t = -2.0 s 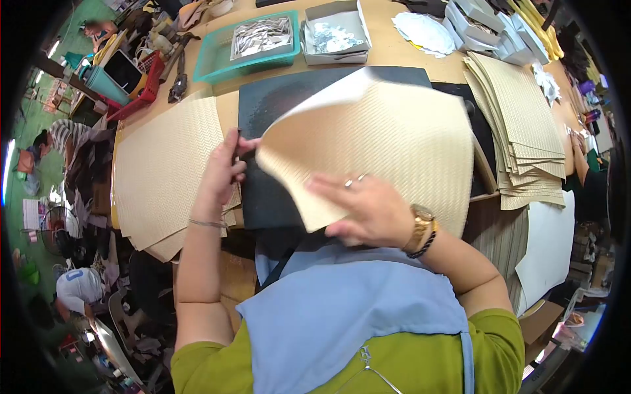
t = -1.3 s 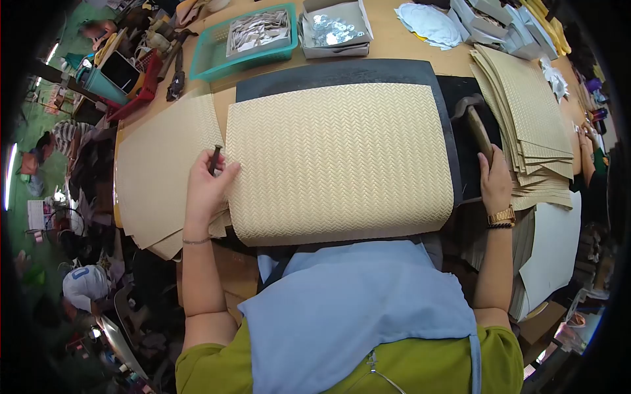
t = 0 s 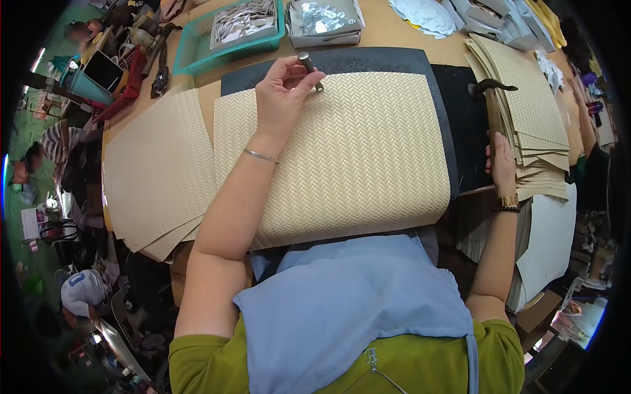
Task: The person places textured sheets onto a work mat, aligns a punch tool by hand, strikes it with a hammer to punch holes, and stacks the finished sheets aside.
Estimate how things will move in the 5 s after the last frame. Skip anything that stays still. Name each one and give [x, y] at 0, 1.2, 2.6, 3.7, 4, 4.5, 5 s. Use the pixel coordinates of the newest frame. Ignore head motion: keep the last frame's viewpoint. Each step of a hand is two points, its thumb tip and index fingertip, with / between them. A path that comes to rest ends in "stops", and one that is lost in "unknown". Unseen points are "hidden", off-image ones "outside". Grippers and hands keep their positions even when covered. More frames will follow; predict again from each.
metal punch tool: [312, 72] [319, 72] [95, 180] [224, 145] [203, 144] [198, 103] [297, 56]
wooden-handled hammer: [494, 116] outside [484, 131] [484, 131] [484, 131] [484, 131] [477, 120]
cream woven-texture sheet: [333, 155] [333, 155] [208, 157] [156, 171] stops
cream woven-texture sheet: [525, 93] [525, 93] [525, 93] [346, 170] [339, 157] [328, 155] [332, 152]
left hand: [319, 76]/[310, 63] [327, 80]/[318, 74] [97, 171]/[96, 173] [245, 148]/[236, 144] [226, 143]/[215, 143] [197, 99]/[203, 91] [299, 57]/[294, 48]
right hand: [498, 133]/[487, 136] [443, 36]/[436, 20] [513, 115]/[515, 102] [447, 148]/[460, 125] [450, 124]/[449, 114] [426, 108]/[433, 94] [477, 133]/[487, 122]

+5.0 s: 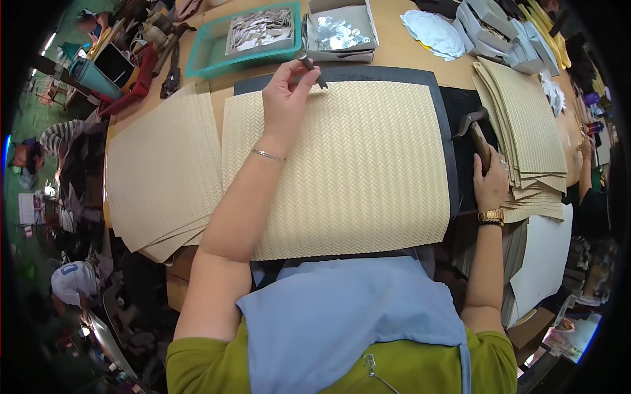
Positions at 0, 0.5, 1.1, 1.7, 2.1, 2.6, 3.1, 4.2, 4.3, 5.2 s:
metal punch tool: [314, 72] [325, 79] [326, 79] [329, 79] [330, 80] [314, 76] [207, 146] [212, 160] [210, 158] [217, 187]
wooden-handled hammer: [480, 144] [480, 143] [480, 144] [452, 64] outside [448, 100] [483, 164] [483, 164] [483, 164] [474, 156]
cream woven-texture sheet: [337, 167] [337, 167] [337, 167] [337, 167] [337, 167] [337, 167] [337, 167] [161, 174] stops
cream woven-texture sheet: [525, 118] [525, 118] [525, 118] [525, 118] [525, 118] [525, 118] [525, 118] [332, 161] [330, 161] [336, 163]
left hand: [315, 73]/[311, 63] [327, 84]/[323, 70] [330, 85]/[325, 73] [333, 86]/[328, 75] [334, 87]/[328, 75] [317, 75]/[312, 73] [230, 147]/[216, 150] [232, 156]/[227, 151] [232, 155]/[225, 150] [223, 184]/[219, 165]
right hand: [479, 156]/[490, 146] [480, 156]/[490, 145] [479, 155]/[490, 145] [452, 93]/[450, 83] [402, 34]/[407, 25] [445, 118]/[453, 100] [514, 138]/[528, 126] [367, 188]/[375, 151] [418, 173]/[433, 144] [471, 163]/[483, 149]

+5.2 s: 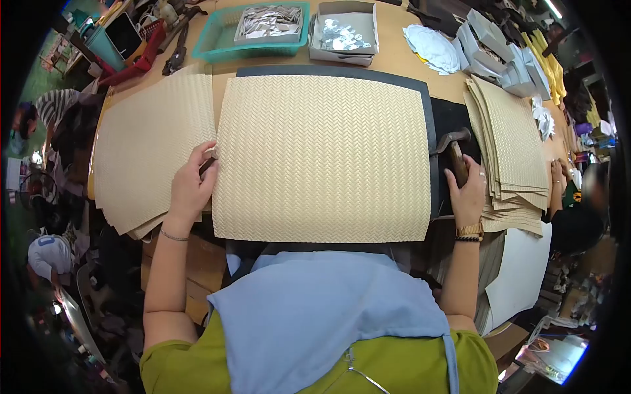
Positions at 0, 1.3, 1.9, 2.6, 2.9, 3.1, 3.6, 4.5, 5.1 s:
metal punch tool: [207, 164] [219, 122] [218, 107] [306, 66] [336, 69] [335, 70] [338, 71] stops
wooden-handled hammer: [457, 163] [474, 165] [474, 165] [474, 165] [474, 165] [474, 165] [474, 165] [474, 165] [471, 161]
cream woven-texture sheet: [323, 158] [334, 157] [339, 155] [339, 159] stops
left hand: [214, 162]/[212, 143] [233, 116]/[234, 116] [231, 106]/[233, 101] [304, 57]/[306, 49] [340, 66]/[333, 56] [340, 67]/[334, 57] [345, 71]/[335, 57] [346, 73]/[337, 61] [349, 74]/[340, 67]
right hand: [453, 169]/[466, 158] [430, 147]/[431, 144] [432, 131]/[432, 131] [440, 138]/[439, 137] [440, 138]/[439, 138] [439, 138]/[439, 137] [439, 137]/[439, 137] [439, 137]/[438, 137] [468, 170]/[480, 165]

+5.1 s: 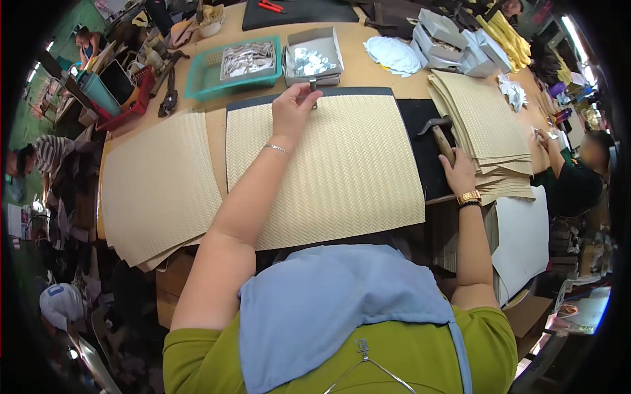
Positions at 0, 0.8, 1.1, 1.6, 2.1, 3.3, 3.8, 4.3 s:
metal punch tool: [314, 94] [316, 94] [310, 94] [217, 149] [225, 159] [178, 176] [213, 164] [258, 107]
wooden-handled hammer: [444, 146] [392, 11] [372, 86] [436, 152] [436, 152] [436, 152] [437, 141] [445, 147]
cream woven-texture sheet: [325, 169] [325, 169] [325, 169] [323, 169] [325, 168] [161, 183] stops
cream woven-texture sheet: [483, 116] [483, 116] [483, 116] [483, 117] [483, 121] [320, 165] [324, 165] [326, 167]
left hand: [321, 93]/[312, 89] [321, 95]/[313, 90] [316, 89]/[309, 89] [229, 144]/[221, 148] [241, 161]/[228, 152] [187, 171]/[185, 175] [215, 163]/[216, 154] [261, 103]/[267, 100]
right hand: [444, 154]/[455, 148] [374, 43]/[378, 35] [380, 110]/[385, 100] [458, 145]/[468, 135] [466, 138]/[473, 129] [373, 170]/[378, 149] [442, 157]/[445, 141] [414, 153]/[417, 144]

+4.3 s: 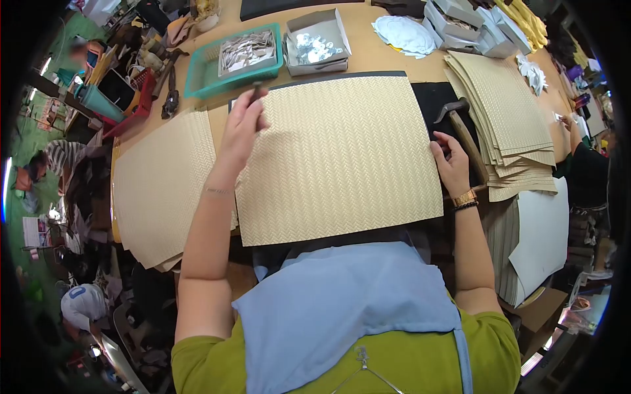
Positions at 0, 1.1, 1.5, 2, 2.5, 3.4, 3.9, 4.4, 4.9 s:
metal punch tool: [257, 103] [317, 78] [321, 78] [321, 77] [321, 78] [225, 126] [234, 166] [108, 221] [217, 173]
wooden-handled hammer: [464, 137] [464, 137] [464, 137] [448, 91] outside [458, 134] [461, 142] stops
cream woven-texture sheet: [337, 161] [339, 156] [339, 157] [336, 160] [336, 160] [336, 159] [335, 159] [172, 188] [170, 190]
cream woven-texture sheet: [505, 103] [505, 103] [505, 103] [505, 103] [505, 103] [505, 103] [506, 102] [425, 137] [332, 165]
left hand: [259, 100]/[267, 95] [320, 76]/[315, 66] [325, 80]/[321, 68] [324, 79]/[318, 71] [325, 80]/[319, 70] [240, 125]/[228, 129] [243, 162]/[237, 159] [113, 219]/[105, 220] [232, 172]/[227, 174]
right hand: [432, 144]/[435, 133] [436, 142]/[437, 139] [437, 143]/[437, 139] [446, 110]/[450, 103] [367, 29]/[369, 19] [460, 150]/[467, 133] [488, 118]/[497, 109] [371, 151]/[363, 126] [408, 162]/[414, 140]

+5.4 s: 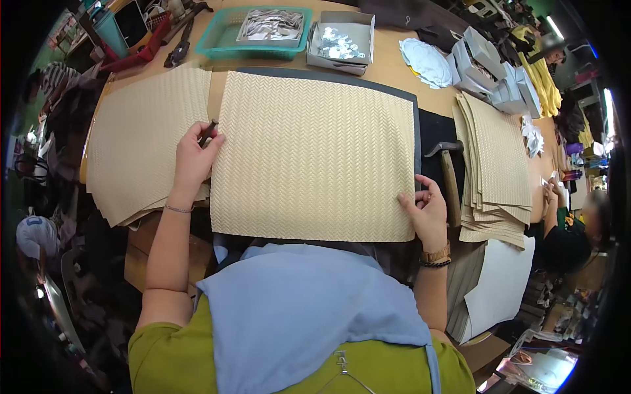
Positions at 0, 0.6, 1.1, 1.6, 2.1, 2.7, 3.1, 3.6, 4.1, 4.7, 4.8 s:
metal punch tool: [207, 134] [282, 77] [324, 76] [327, 78] [328, 79] [331, 80] [331, 80] [300, 70] [209, 135] [78, 125] [78, 125]
wooden-handled hammer: [450, 178] [450, 178] [450, 178] [450, 178] [450, 178] [422, 72] [448, 35] [446, 136] [448, 179] stops
cream woven-texture sheet: [315, 158] [322, 162] [322, 162] [322, 162] [322, 162] [322, 162] [322, 162] [319, 160] [313, 160] [152, 138] [149, 136]
left hand: [222, 136]/[215, 133] [284, 77]/[285, 66] [327, 76]/[322, 66] [329, 81]/[328, 69] [331, 83]/[330, 71] [334, 84]/[330, 72] [334, 84]/[330, 73] [305, 60]/[303, 58] [227, 136]/[214, 131] [85, 122]/[81, 119] [82, 124]/[77, 121]
right hand: [402, 198]/[416, 178] [426, 188]/[429, 184] [426, 190]/[428, 187] [426, 189]/[428, 187] [429, 187]/[435, 184] [417, 110]/[420, 100] [425, 48]/[424, 38] [440, 153]/[453, 135] [404, 182]/[414, 167] [475, 181]/[494, 172] [475, 180]/[492, 171]

